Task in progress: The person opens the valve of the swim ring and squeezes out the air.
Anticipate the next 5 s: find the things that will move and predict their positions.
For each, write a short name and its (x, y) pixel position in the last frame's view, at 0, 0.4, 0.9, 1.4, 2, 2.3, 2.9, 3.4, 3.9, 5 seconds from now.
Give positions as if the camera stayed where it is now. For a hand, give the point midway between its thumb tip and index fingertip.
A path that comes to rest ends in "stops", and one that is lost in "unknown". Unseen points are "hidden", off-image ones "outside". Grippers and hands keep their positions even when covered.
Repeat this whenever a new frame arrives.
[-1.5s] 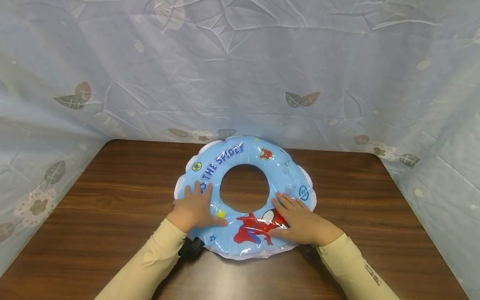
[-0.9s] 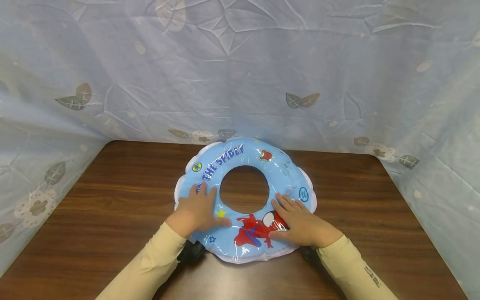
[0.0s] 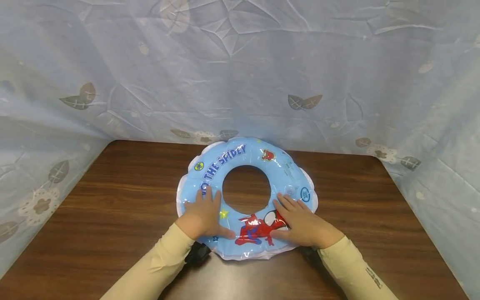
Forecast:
left hand: (225, 211) (223, 210) (217, 209) (206, 194) (210, 202) (214, 208) (213, 202) (212, 197) (218, 206) (223, 211)
right hand: (271, 216) (271, 218) (280, 199) (286, 196) (285, 204) (285, 206) (282, 208) (282, 213) (282, 205) (276, 209)

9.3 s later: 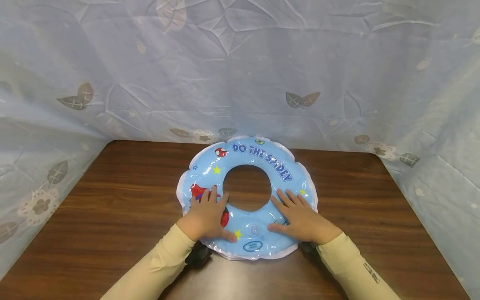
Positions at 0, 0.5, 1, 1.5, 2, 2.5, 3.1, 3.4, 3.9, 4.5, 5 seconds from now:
left hand: (231, 214) (224, 206) (224, 209) (225, 212) (225, 212) (222, 199) (218, 202) (221, 203) (233, 219) (234, 220) (231, 211)

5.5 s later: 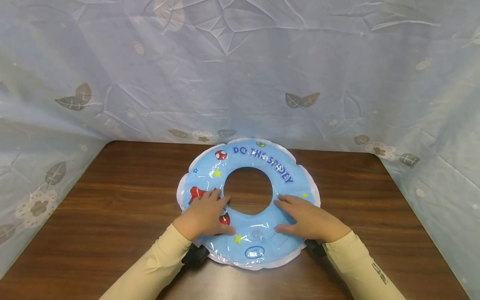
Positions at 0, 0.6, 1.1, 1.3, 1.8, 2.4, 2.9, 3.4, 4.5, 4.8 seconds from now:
left hand: (231, 213) (232, 211) (231, 216) (229, 215) (229, 213) (221, 210) stops

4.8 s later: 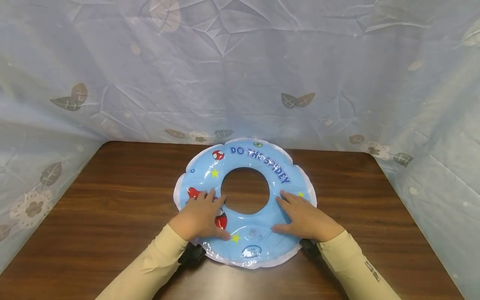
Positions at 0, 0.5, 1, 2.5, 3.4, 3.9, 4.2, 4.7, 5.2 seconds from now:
left hand: (226, 216) (234, 219) (233, 219) (258, 169) (255, 172) (247, 207) (242, 214) (242, 218) (238, 224)

